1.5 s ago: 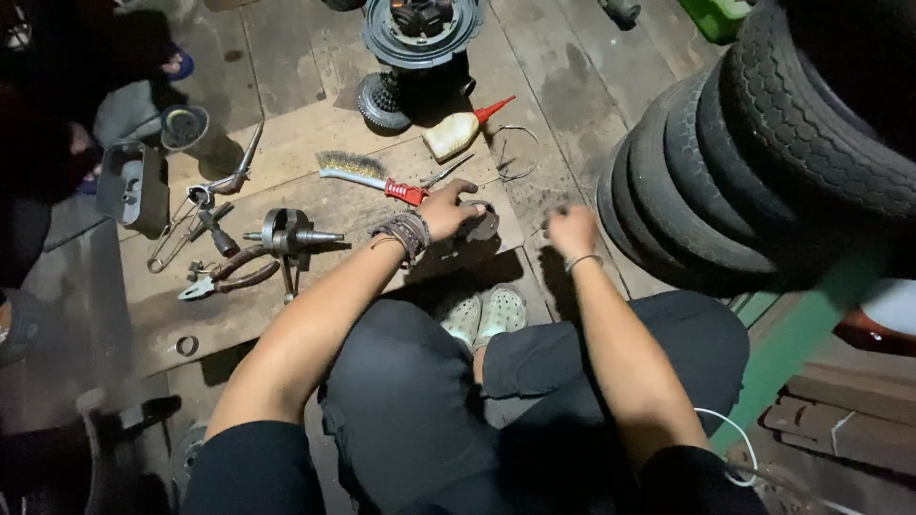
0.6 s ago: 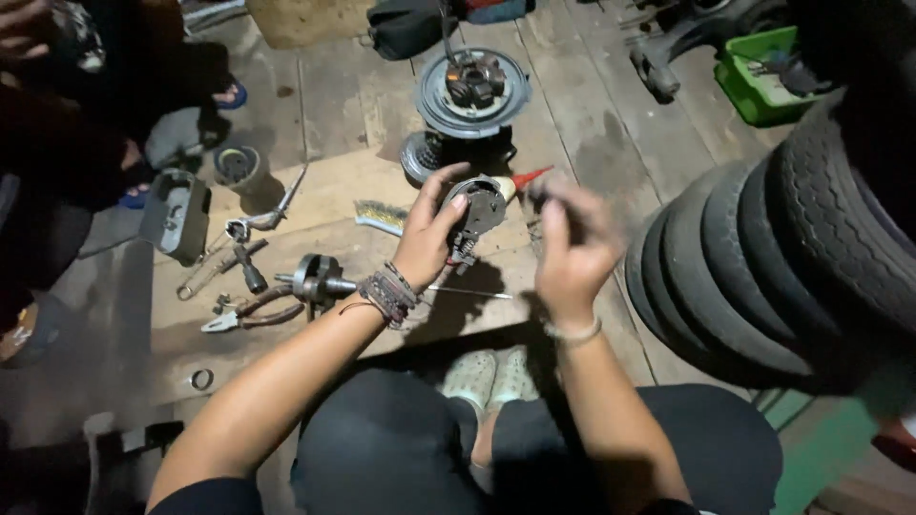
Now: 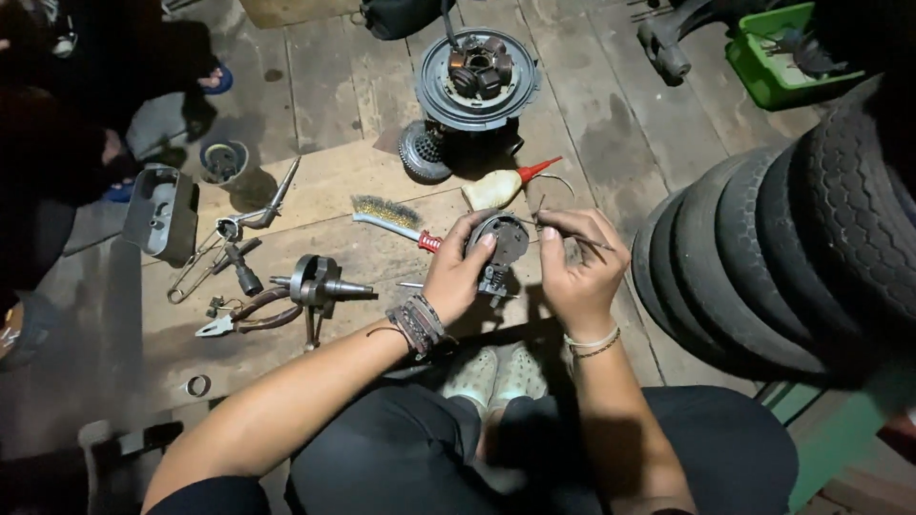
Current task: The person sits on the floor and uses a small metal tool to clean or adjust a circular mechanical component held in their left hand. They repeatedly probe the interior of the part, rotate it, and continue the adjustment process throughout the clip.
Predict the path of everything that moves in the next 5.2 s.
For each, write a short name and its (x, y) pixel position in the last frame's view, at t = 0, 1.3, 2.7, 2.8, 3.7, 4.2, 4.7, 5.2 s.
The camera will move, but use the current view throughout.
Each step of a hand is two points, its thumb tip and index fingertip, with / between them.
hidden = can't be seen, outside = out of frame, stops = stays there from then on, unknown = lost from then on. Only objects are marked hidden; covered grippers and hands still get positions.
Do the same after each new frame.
thin metal pick tool: (572, 236) (562, 239) (533, 243) (544, 244) (544, 239) (542, 242) (547, 239) (563, 243)
left hand: (491, 238)/(494, 209) (482, 227)/(470, 182) (479, 225)/(472, 187) (474, 219)/(468, 191) (476, 225)/(462, 188) (480, 230)/(469, 200) (473, 232)/(474, 202) (473, 232)/(470, 203)
right hand: (547, 219)/(538, 218) (537, 219)/(523, 217) (511, 232)/(495, 227) (528, 231)/(511, 223) (525, 224)/(514, 220) (527, 228)/(509, 221) (521, 229)/(511, 226) (536, 222)/(528, 215)

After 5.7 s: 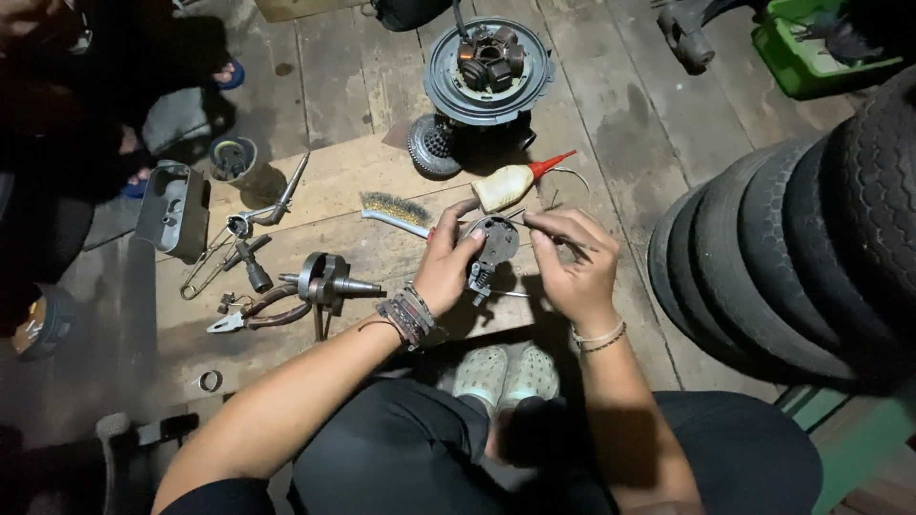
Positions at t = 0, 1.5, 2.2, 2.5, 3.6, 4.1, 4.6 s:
round gray metal mechanical component: (494, 245) (477, 238) (490, 238) (479, 232) (491, 248) stops
thin metal pick tool: (561, 239) (583, 236) (540, 250) (578, 246) (554, 248) (546, 258) (561, 250)
left hand: (479, 229)/(476, 195) (475, 228)/(457, 196) (485, 227)/(474, 189) (464, 217)/(456, 189) (477, 229)/(478, 194) stops
right hand: (532, 224)/(523, 216) (566, 211)/(555, 202) (524, 232)/(512, 224) (559, 216)/(554, 210) (526, 231)/(520, 224) (520, 234)/(515, 226) (528, 229)/(525, 224)

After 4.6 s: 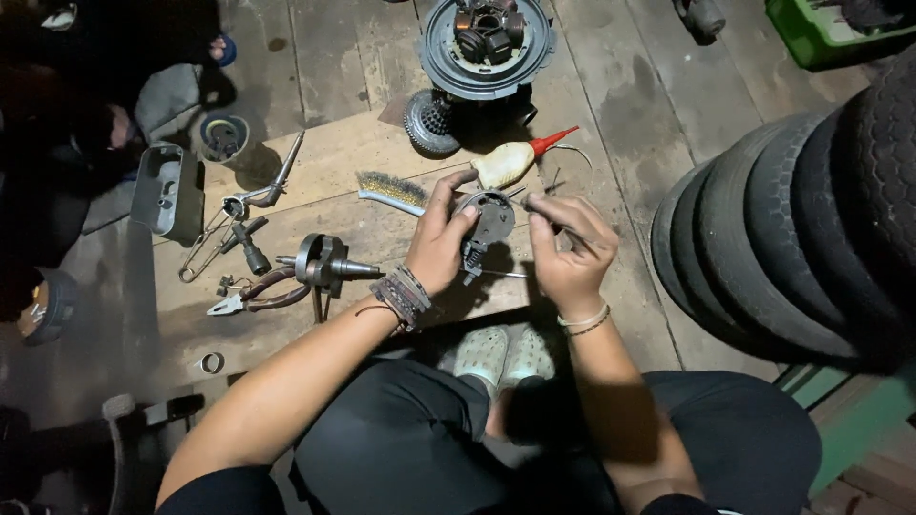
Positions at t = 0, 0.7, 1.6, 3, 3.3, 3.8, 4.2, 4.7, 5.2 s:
round gray metal mechanical component: (488, 225) (497, 257) (399, 270) (521, 258) (474, 257) (325, 332) (261, 346) (426, 171) (439, 181)
thin metal pick tool: (563, 227) (568, 217) (520, 200) (572, 255) (581, 251) (429, 260) (337, 298) (554, 125) (554, 181)
left hand: (471, 205)/(474, 166) (497, 242)/(491, 211) (415, 254)/(418, 218) (520, 240)/(521, 213) (472, 234)/(473, 211) (287, 325)/(296, 309) (217, 350)/(228, 336) (420, 177)/(387, 111) (443, 187)/(402, 122)
right hand: (528, 207)/(525, 201) (560, 208)/(561, 204) (512, 185)/(512, 185) (569, 256)/(571, 271) (563, 253)/(559, 254) (417, 258)/(419, 272) (310, 290)/(335, 304) (512, 104)/(497, 91) (519, 175)/(505, 151)

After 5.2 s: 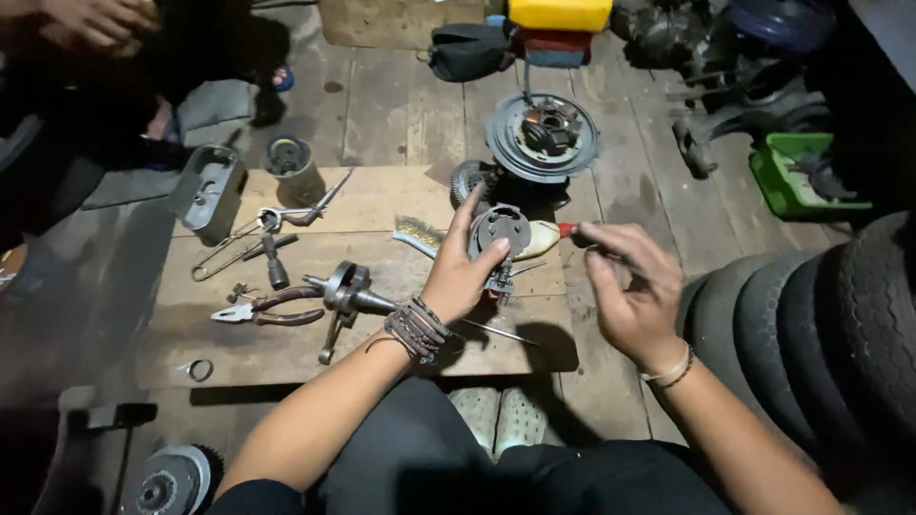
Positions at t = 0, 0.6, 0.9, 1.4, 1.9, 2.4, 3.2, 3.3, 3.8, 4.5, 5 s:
round gray metal mechanical component: (501, 237) (524, 264) (519, 270) (524, 278) (522, 270) (525, 266) (520, 273) (517, 274) (521, 281) (523, 285) (524, 277)
thin metal pick tool: (618, 259) (607, 279) (622, 277) (619, 278) (627, 281) (590, 307) (609, 282) (632, 271) (589, 287) (597, 290) (630, 278)
left hand: (506, 243)/(480, 182) (535, 268)/(515, 206) (527, 267)/(510, 210) (531, 274)/(517, 218) (525, 268)/(512, 207) (536, 270)/(519, 202) (512, 263)/(499, 220) (517, 268)/(503, 222) (531, 281)/(520, 226) (531, 284)/(521, 231) (523, 273)/(514, 219)
right hand: (588, 247)/(581, 227) (588, 259)/(565, 250) (598, 265)/(587, 250) (593, 260)/(572, 256) (596, 268)/(579, 262) (574, 275)/(561, 268) (590, 270)/(574, 257) (609, 250)/(588, 241) (568, 269)/(551, 268) (570, 268)/(554, 262) (594, 259)/(583, 246)

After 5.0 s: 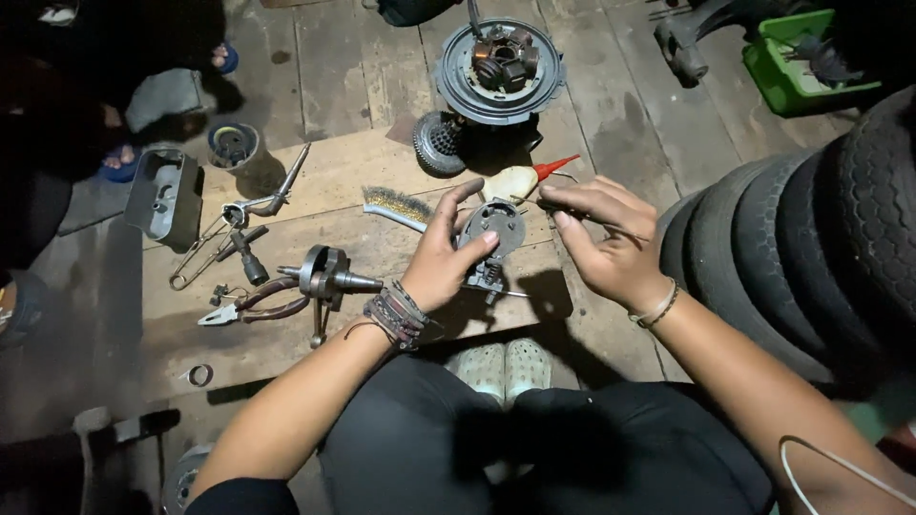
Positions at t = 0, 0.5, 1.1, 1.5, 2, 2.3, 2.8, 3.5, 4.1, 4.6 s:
thin metal pick tool: (598, 222) (543, 249) (610, 228) (587, 244) (596, 242) (604, 249) (646, 208) (614, 222) (564, 271) (562, 236)
left hand: (490, 233)/(475, 176) (493, 238)/(479, 186) (504, 235)/(483, 176) (512, 236)/(491, 173) (508, 232)/(481, 169) (506, 233)/(482, 173) (501, 233)/(479, 180) (464, 236)/(487, 173) (459, 221)/(483, 185) (458, 210)/(489, 227)
right hand: (557, 208)/(543, 195) (531, 233)/(510, 230) (568, 212)/(554, 196) (555, 226)/(538, 220) (567, 241)/(560, 211) (564, 227)/(553, 219) (620, 183)/(599, 171) (569, 220)/(563, 200) (528, 252)/(515, 248) (528, 222)/(514, 210)

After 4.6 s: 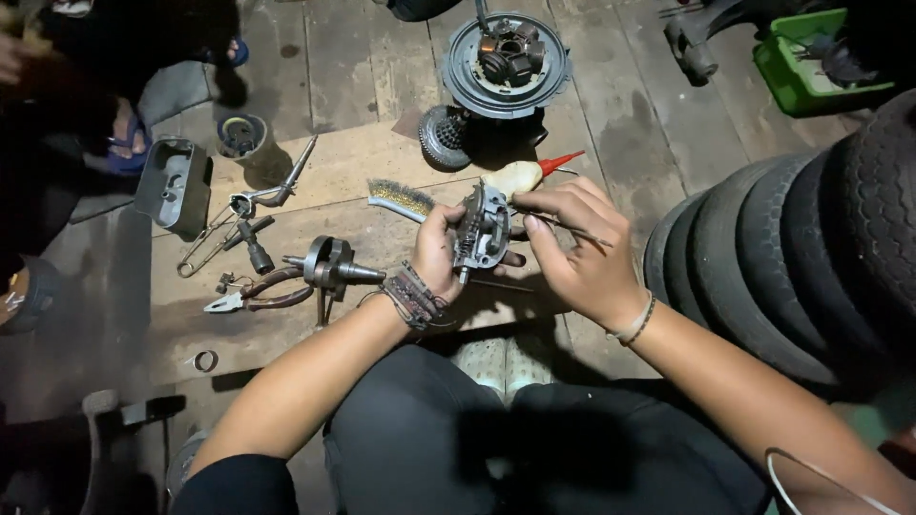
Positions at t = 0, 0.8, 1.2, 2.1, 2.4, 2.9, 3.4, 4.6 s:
round gray metal mechanical component: (482, 229) (488, 225) (492, 228) (483, 216) (483, 221) (490, 233) (497, 258) (523, 229)
thin metal pick tool: (564, 226) (561, 228) (558, 240) (539, 248) (550, 238) (590, 231) (612, 208) (628, 198)
left hand: (463, 202)/(493, 219) (469, 203)/(497, 220) (477, 201)/(503, 219) (449, 197)/(459, 191) (453, 201)/(466, 201) (480, 205)/(507, 220) (493, 229)/(510, 235) (518, 257)/(523, 189)
right hand: (531, 212)/(517, 200) (533, 222)/(519, 209) (533, 226)/(512, 220) (523, 241)/(501, 234) (525, 233)/(505, 216) (551, 221)/(537, 196) (574, 209)/(560, 175) (605, 194)/(592, 176)

